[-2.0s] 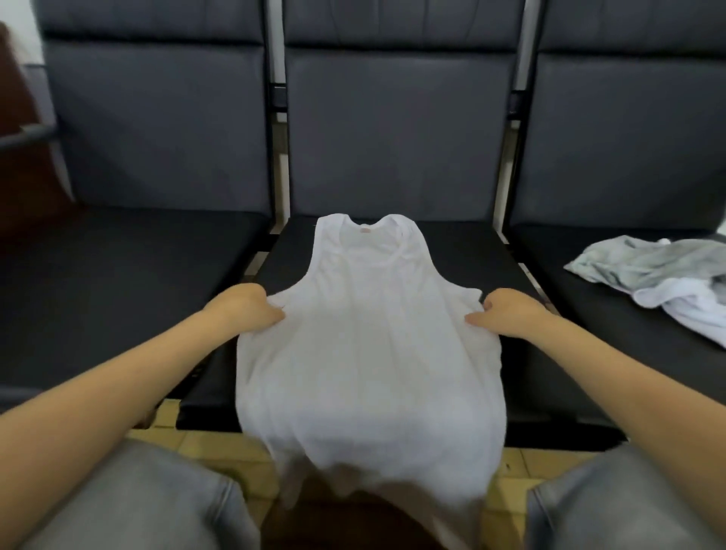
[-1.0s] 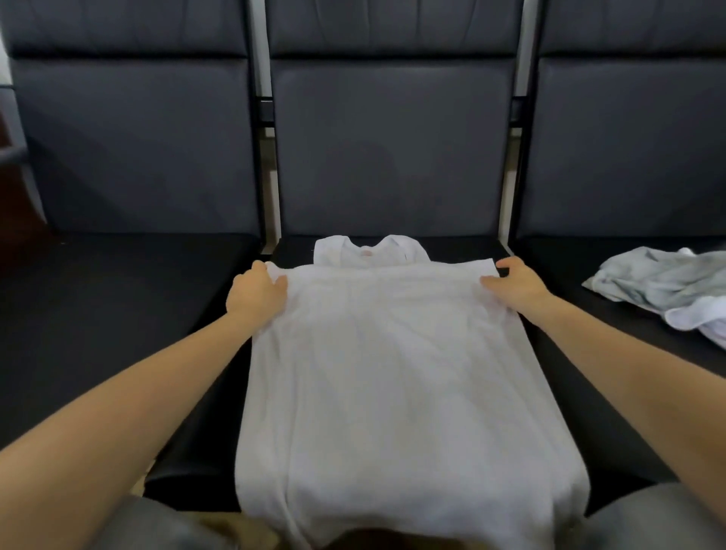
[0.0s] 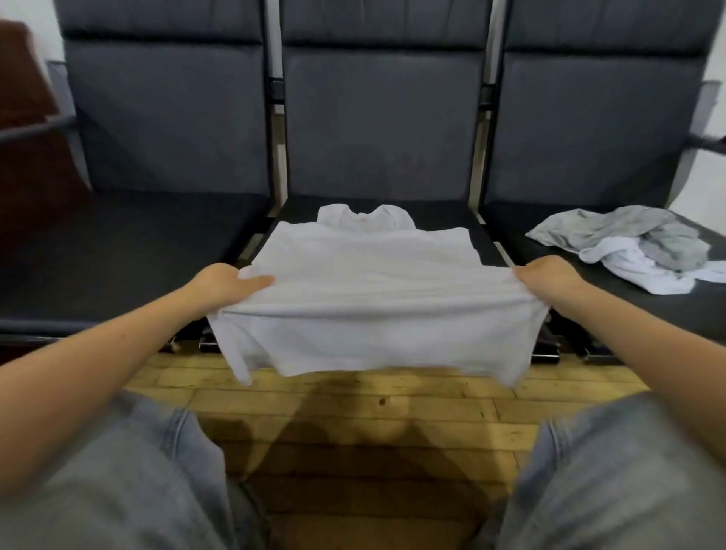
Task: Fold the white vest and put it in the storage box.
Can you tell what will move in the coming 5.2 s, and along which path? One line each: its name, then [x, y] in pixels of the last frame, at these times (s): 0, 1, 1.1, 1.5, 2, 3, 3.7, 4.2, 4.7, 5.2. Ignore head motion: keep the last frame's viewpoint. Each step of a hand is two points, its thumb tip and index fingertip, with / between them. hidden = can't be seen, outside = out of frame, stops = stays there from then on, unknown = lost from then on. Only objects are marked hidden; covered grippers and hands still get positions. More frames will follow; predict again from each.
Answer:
white vest: [378, 293] [375, 298] [374, 288] [365, 270] [363, 258] [374, 282] [374, 271] [378, 266] [378, 266] [372, 266]
left hand: [267, 275]/[245, 300] [291, 244]/[270, 232] [295, 221]/[283, 211] [337, 209]/[316, 204] [333, 190]/[327, 199] [335, 233]/[327, 238] [342, 201]/[325, 191] [373, 237]/[374, 240] [379, 319]/[374, 319] [373, 311]/[361, 314]
right hand: [514, 271]/[520, 286] [458, 248]/[476, 238] [452, 226]/[457, 223] [383, 215]/[409, 202] [389, 196]/[395, 203] [404, 219]/[414, 220] [407, 199]/[418, 188] [405, 232]/[398, 238] [408, 346]/[408, 313] [407, 290]/[410, 295]

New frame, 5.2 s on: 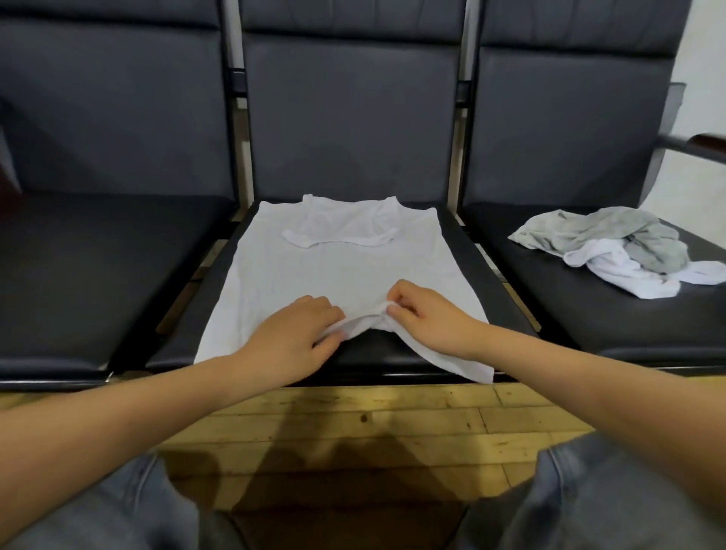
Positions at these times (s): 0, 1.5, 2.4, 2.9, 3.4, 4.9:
white vest: [346, 278] [358, 269] [354, 259] [350, 254] [339, 253] [343, 258]
left hand: [348, 330]/[335, 332] [216, 238]/[228, 250] [257, 210]/[240, 211] [239, 224]/[227, 222] [294, 230]/[298, 226] [298, 219]/[311, 244]
right hand: [386, 303]/[390, 309] [484, 225]/[480, 234] [428, 219]/[449, 219] [445, 235]/[448, 243] [371, 186]/[376, 191] [340, 203]/[337, 218]

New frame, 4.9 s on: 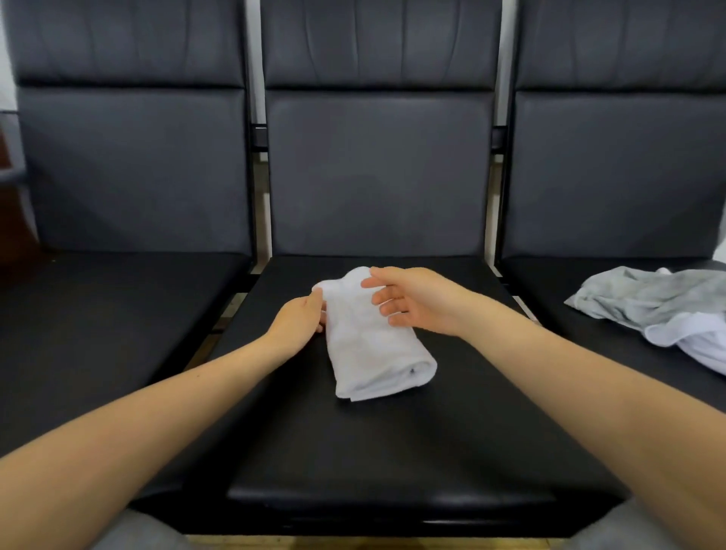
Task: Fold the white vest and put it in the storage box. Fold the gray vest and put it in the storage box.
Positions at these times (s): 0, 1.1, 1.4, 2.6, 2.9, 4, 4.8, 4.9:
white vest: [371, 338] [279, 236] [7, 241] outside outside hidden hidden hidden
gray vest: [647, 295] [647, 295] hidden hidden hidden [689, 294] [557, 201] [489, 228]
left hand: [318, 286]/[332, 315] [233, 174]/[253, 175] outside/[20, 192] outside outside [604, 293]/[593, 294] [523, 123]/[543, 141] [467, 128]/[486, 146]
right hand: [368, 274]/[363, 288] [318, 259]/[315, 273] [127, 283]/[138, 294] outside outside outside outside [628, 18]/[608, 52]

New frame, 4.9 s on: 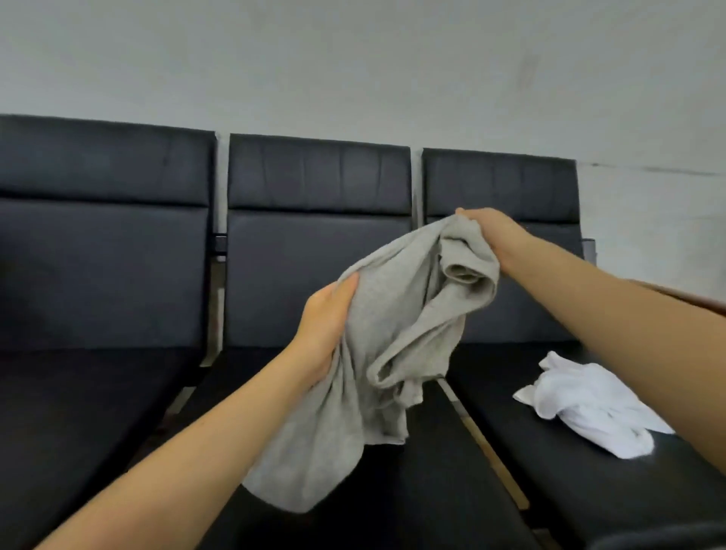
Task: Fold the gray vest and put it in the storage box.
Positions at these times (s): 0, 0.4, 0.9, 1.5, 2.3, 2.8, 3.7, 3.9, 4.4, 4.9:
gray vest: [380, 340] [264, 443] [252, 434] [285, 445] [260, 447] [338, 322] [327, 322] [313, 442] [318, 472] [316, 465]
left hand: [361, 272]/[376, 282] [226, 374]/[224, 383] [342, 432]/[347, 423] [369, 357]/[374, 370] [266, 348]/[273, 360] [242, 148]/[262, 157] [240, 174]/[238, 182] [251, 296]/[247, 309] [261, 338]/[249, 336] [228, 381]/[219, 372]
right hand: [456, 208]/[449, 225] [361, 369]/[356, 366] [406, 409]/[400, 420] [417, 424]/[414, 439] [406, 376]/[406, 384] [436, 166]/[421, 173] [394, 175]/[391, 192] [370, 293]/[379, 308] [355, 333]/[358, 336] [372, 368]/[373, 378]

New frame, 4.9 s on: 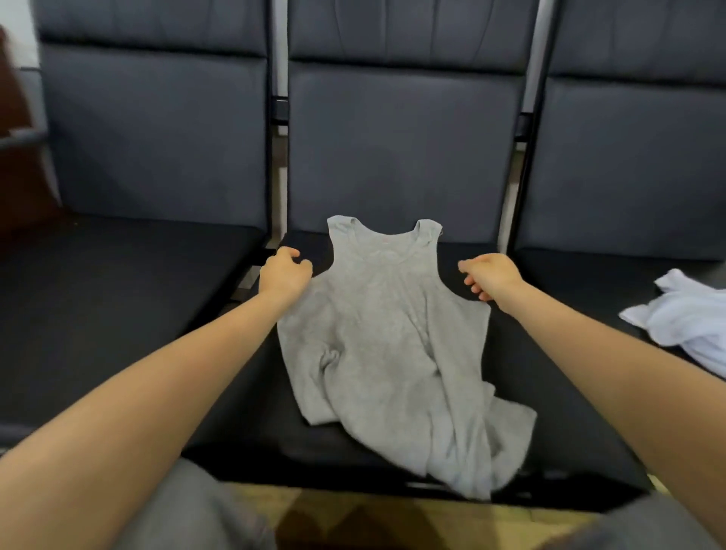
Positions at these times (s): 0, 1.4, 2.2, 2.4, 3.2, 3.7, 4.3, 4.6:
gray vest: [391, 352] [387, 354] [387, 316] [382, 317] [392, 340] [407, 399] [396, 389] [394, 380]
left hand: [305, 260]/[296, 251] [341, 339]/[326, 364] [292, 273]/[297, 277] [319, 289]/[302, 312] [249, 280]/[269, 278] [272, 370]/[240, 395] [303, 302]/[309, 312] [302, 302]/[293, 299]
right hand: [462, 265]/[460, 275] [419, 372]/[465, 372] [524, 297]/[514, 296] [481, 296]/[488, 309] [519, 310]/[519, 318] [532, 395]/[564, 412] [474, 332]/[499, 332] [469, 296]/[469, 296]

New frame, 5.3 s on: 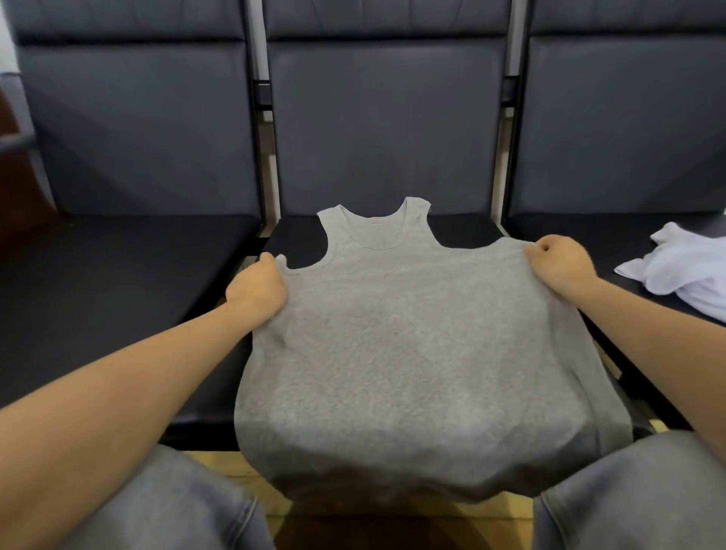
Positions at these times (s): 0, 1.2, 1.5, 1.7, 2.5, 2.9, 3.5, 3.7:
gray vest: [408, 346] [379, 293] [409, 329] [419, 368] [388, 321] [378, 306] [395, 305] [395, 305]
left hand: [274, 268]/[266, 267] [335, 174]/[335, 174] [346, 245]/[344, 220] [350, 357]/[331, 353] [324, 236]/[307, 242] [339, 215]/[319, 203] [372, 268]/[373, 274] [414, 356]/[403, 354]
right hand: [532, 248]/[532, 265] [417, 173]/[418, 176] [449, 239]/[448, 233] [486, 330]/[470, 332] [436, 231]/[448, 240] [421, 210]/[433, 201] [466, 249]/[472, 257] [487, 301]/[533, 309]

